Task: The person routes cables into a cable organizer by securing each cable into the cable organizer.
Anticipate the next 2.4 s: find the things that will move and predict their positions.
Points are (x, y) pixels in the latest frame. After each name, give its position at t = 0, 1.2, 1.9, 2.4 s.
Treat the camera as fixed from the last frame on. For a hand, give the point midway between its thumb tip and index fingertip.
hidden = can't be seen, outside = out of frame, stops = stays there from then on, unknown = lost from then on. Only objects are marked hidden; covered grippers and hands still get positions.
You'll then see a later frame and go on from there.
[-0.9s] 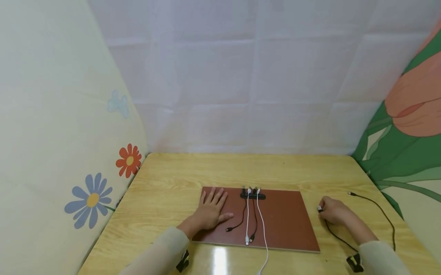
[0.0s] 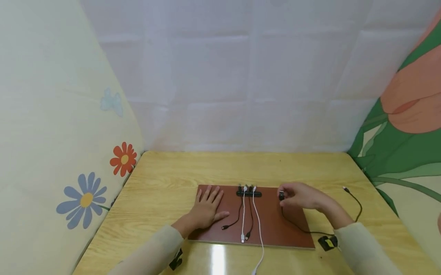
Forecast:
long black USB cable: (322, 233) (294, 221) (291, 220) (283, 220)
right hand: (283, 203) (260, 193) stops

